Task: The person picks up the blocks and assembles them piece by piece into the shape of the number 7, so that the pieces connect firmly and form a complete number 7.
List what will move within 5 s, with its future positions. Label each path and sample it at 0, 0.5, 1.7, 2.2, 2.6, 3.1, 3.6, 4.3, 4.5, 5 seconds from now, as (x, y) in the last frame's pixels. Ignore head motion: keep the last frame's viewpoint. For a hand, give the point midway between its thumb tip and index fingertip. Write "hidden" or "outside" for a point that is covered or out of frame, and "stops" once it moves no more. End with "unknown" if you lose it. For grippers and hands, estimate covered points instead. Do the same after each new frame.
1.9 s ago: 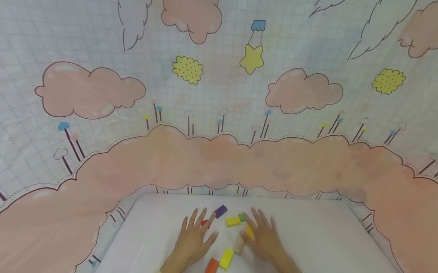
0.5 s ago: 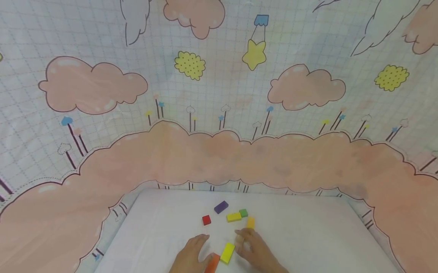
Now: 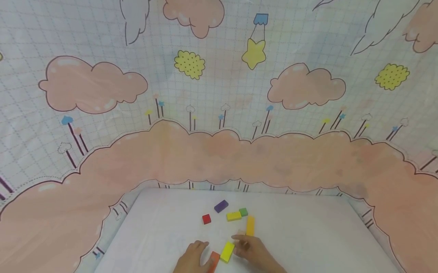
red-orange rectangular block: (214, 262) (214, 262) (214, 261) (213, 260) (215, 259) (215, 259) (218, 258) (221, 259) stops
bright yellow rectangular block: (227, 252) (227, 252) (228, 251) (229, 250) (230, 250) (233, 247) (237, 243) stops
long amber block: (250, 225) (250, 225) (250, 225) (250, 225) (250, 225) (250, 225) (253, 219) (252, 216) stops
left hand: (208, 253) (208, 261) (208, 266) (208, 265) (209, 264) (210, 263) (213, 261) (217, 261) stops
right hand: (228, 245) (226, 246) (224, 249) (228, 246) (229, 247) (232, 246) (237, 239) stops

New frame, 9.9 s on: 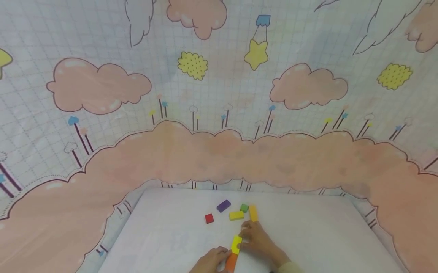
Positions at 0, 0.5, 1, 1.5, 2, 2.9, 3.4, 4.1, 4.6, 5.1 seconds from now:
right hand: (233, 242) (233, 242) (233, 242) (233, 242) (233, 242) (235, 236) (244, 228) (245, 229) (244, 233) (243, 232)

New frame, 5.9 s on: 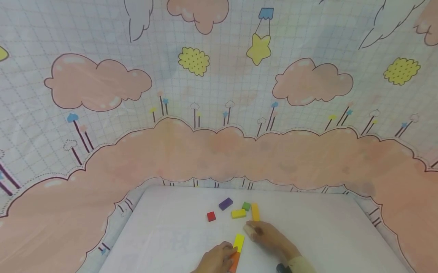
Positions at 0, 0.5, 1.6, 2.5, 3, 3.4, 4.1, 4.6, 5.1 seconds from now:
right hand: (244, 229) (246, 229) (248, 230) (243, 228) (243, 224) (242, 223) (238, 222) stops

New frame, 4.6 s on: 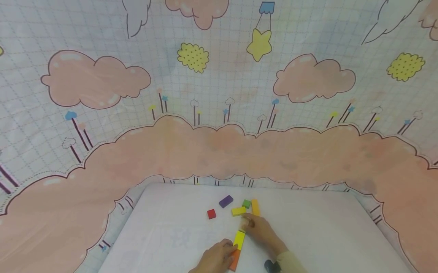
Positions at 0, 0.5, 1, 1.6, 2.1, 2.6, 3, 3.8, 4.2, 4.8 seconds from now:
left hand: (233, 254) (234, 254) (233, 254) (233, 254) (233, 254) (234, 253) (234, 253) (235, 241) stops

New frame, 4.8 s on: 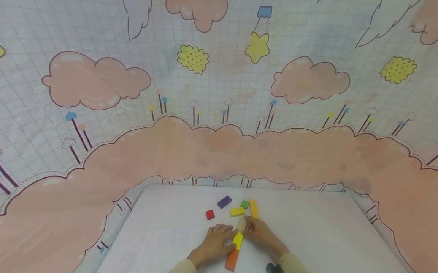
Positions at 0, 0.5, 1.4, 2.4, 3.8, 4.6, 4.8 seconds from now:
right hand: (238, 225) (238, 225) (247, 213) (245, 206) (249, 210) (244, 208) (242, 208)

